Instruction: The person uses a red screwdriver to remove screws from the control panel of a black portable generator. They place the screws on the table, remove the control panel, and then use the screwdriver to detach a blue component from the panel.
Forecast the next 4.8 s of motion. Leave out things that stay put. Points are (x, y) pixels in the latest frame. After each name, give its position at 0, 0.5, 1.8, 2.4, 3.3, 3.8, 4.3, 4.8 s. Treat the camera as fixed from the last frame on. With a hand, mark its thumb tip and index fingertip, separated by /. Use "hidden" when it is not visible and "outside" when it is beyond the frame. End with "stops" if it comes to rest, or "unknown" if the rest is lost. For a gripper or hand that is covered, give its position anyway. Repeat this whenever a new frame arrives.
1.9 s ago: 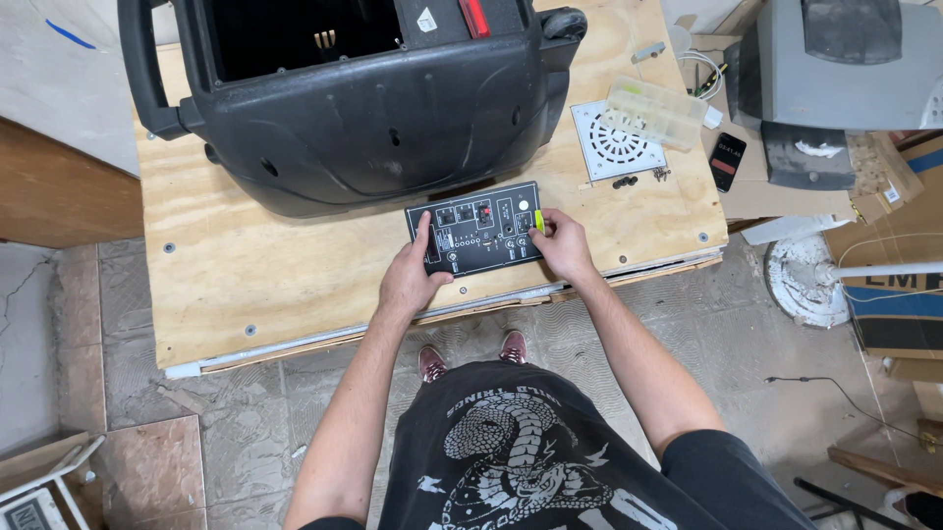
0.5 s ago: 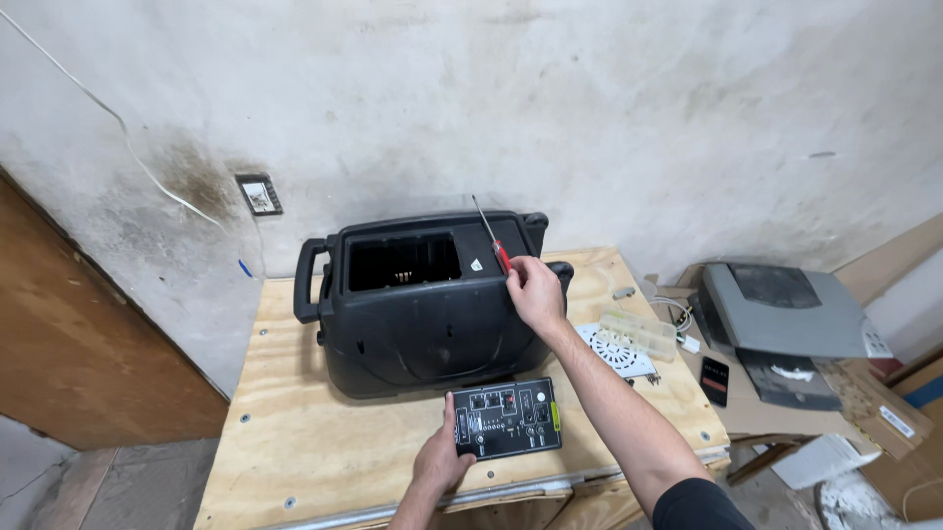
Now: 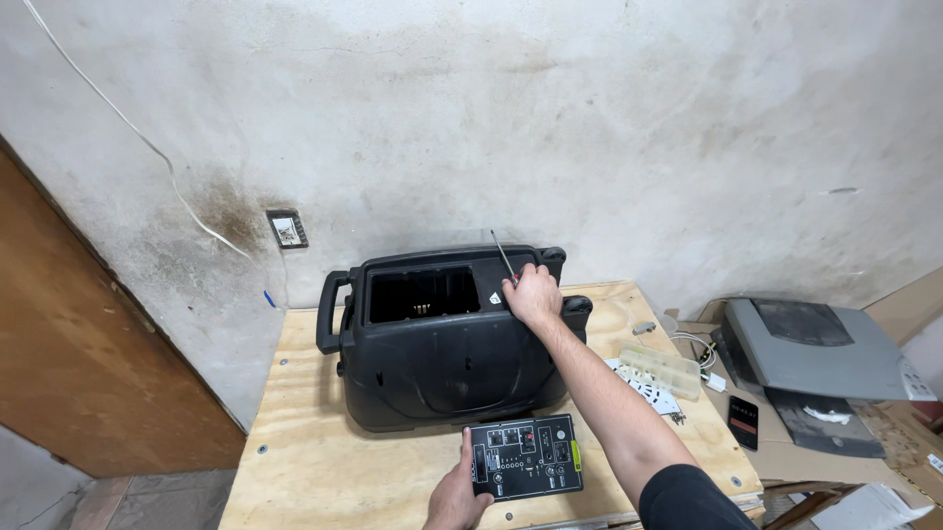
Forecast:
black control panel with blue component: (525, 458) (522, 450) (519, 455) (520, 454) (519, 458) (519, 451) (523, 444) (523, 438)
red-handled screwdriver: (507, 264) (510, 256) (570, 454) (559, 466) (565, 463) (567, 449) (590, 440) (588, 448)
left hand: (491, 496)/(465, 431) (488, 488)/(465, 427) (491, 497)/(465, 459) (490, 484)/(466, 452) (513, 462)/(506, 430) (515, 457)/(508, 432) (519, 456)/(527, 421) (509, 445)/(524, 428)
right hand: (504, 284)/(521, 278) (523, 291)/(525, 285) (567, 480)/(571, 474) (565, 489)/(571, 483) (567, 491)/(570, 477) (565, 473)/(568, 459) (580, 465)/(579, 458) (603, 474)/(594, 452)

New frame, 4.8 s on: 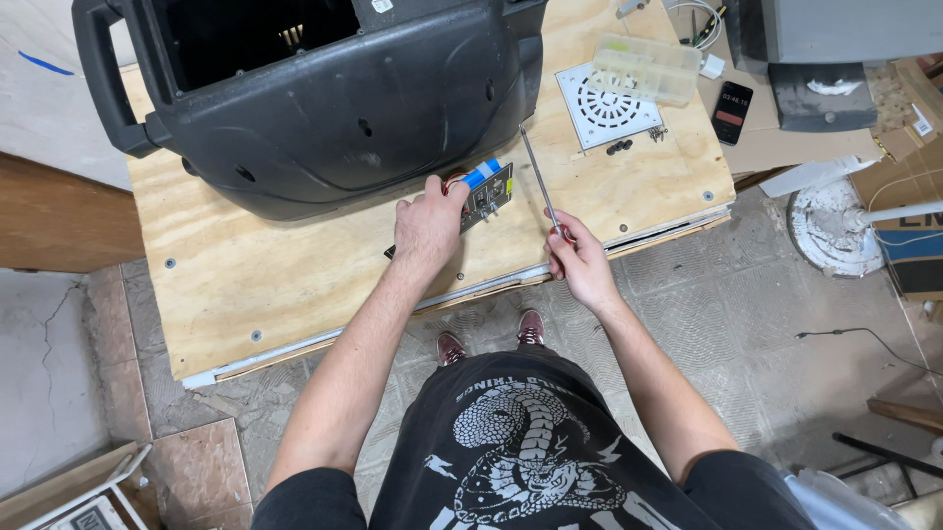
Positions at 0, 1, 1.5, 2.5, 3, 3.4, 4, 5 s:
red-handled screwdriver: (545, 193) (539, 204) (540, 238) stops
left hand: (447, 219)/(462, 196) (468, 208)/(449, 190) (472, 203)/(460, 179) (476, 203)/(465, 173) (477, 202)/(466, 174) (476, 203)/(465, 173) (472, 201)/(461, 174) (474, 199)/(463, 184)
right hand: (558, 235)/(549, 212) (564, 246)/(557, 221) (565, 264)/(554, 260) (564, 267)/(552, 263) (563, 266)/(553, 263) (558, 269)/(552, 256) (555, 265)/(554, 245) (557, 272)/(563, 261)

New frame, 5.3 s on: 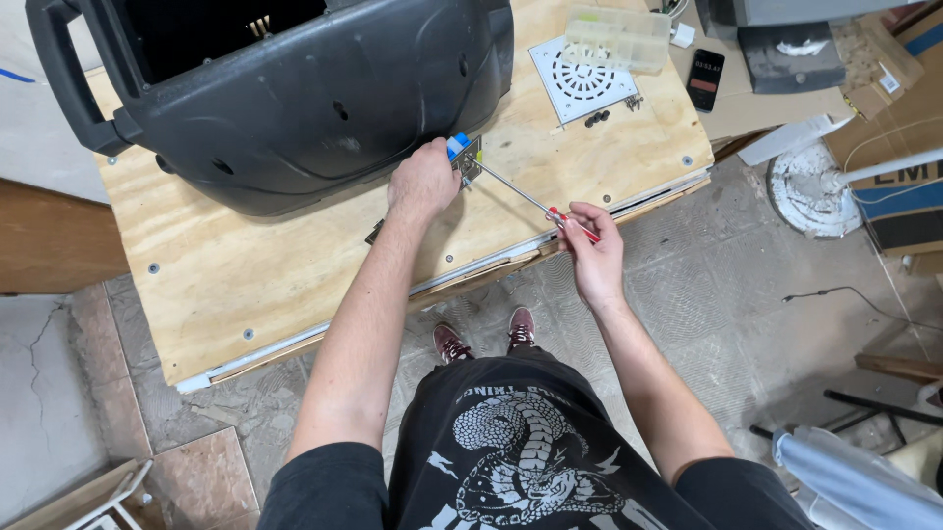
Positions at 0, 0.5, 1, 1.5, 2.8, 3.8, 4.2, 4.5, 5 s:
right hand: (560, 226)/(567, 209) (569, 218)/(563, 217) (563, 223)/(572, 206) (549, 232)/(551, 215) (552, 242)/(554, 216) (555, 246)/(558, 222) (566, 239)/(553, 236) (547, 250)/(553, 230) (573, 235)/(560, 236)

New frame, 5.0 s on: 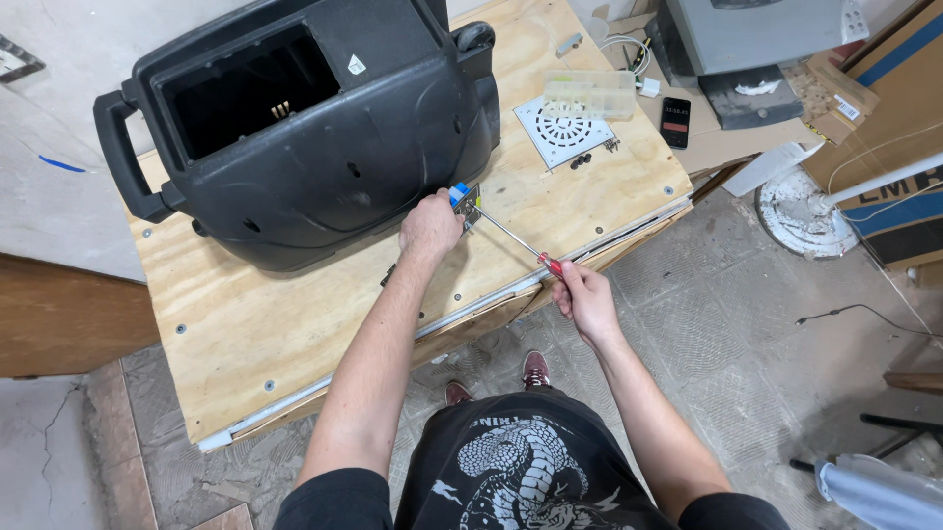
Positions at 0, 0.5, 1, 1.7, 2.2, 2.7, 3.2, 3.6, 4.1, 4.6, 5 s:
right hand: (570, 264)/(558, 267) (569, 267)/(575, 248) (555, 278)/(555, 259) (559, 272)/(548, 274) (563, 266)/(558, 252) (545, 277)/(548, 258) (552, 271)/(545, 273) (540, 279)/(552, 260) (551, 270)/(546, 269) (545, 275)/(539, 281) (536, 278)/(546, 270)

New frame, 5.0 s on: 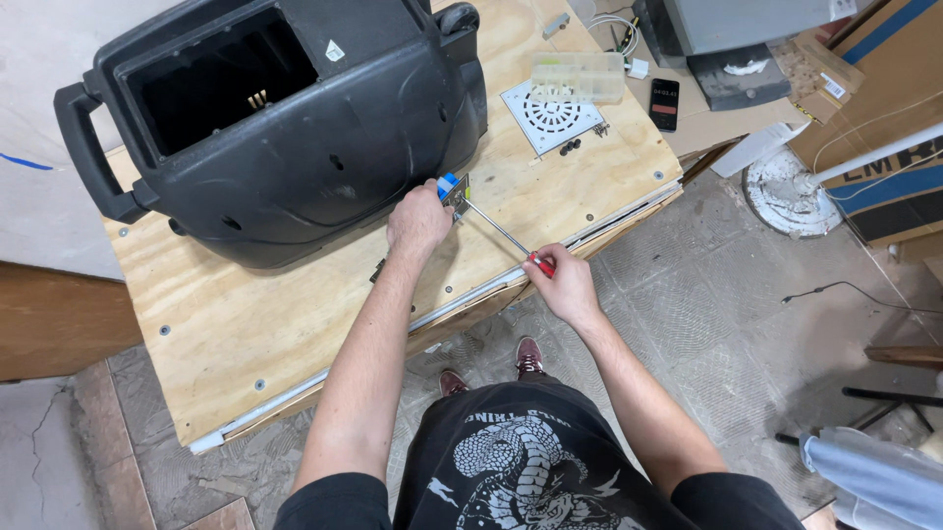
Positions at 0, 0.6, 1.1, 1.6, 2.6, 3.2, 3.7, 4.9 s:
red-handled screwdriver: (514, 243) (514, 242) (511, 241) (521, 204) (513, 190) stops
small screw: hidden hidden hidden hidden (460, 197) (456, 196) (510, 196) (603, 132)
right hand: (527, 267)/(537, 259) (529, 263)/(530, 262) (529, 264)/(528, 257) (528, 228)/(535, 222) (466, 191)/(462, 205) (456, 202)/(460, 198) (511, 202)/(509, 191) (602, 138)/(605, 134)

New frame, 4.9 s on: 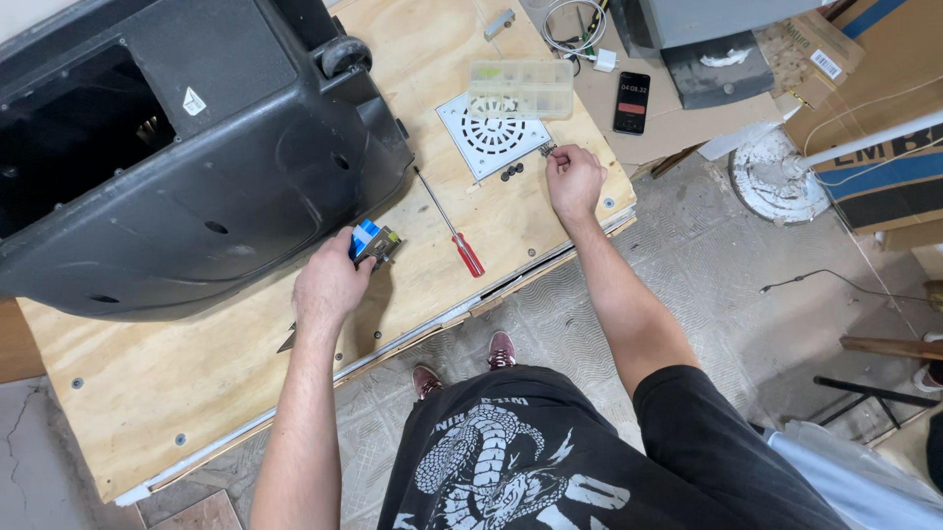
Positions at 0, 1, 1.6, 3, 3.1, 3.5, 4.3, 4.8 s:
red-handled screwdriver: (449, 224) (449, 224) (449, 224) (440, 285) (435, 286) stops
right hand: (550, 161)/(553, 157) (556, 172)/(556, 158) (534, 197)/(532, 184) (462, 306)/(456, 294) (458, 307)/(452, 295) stops

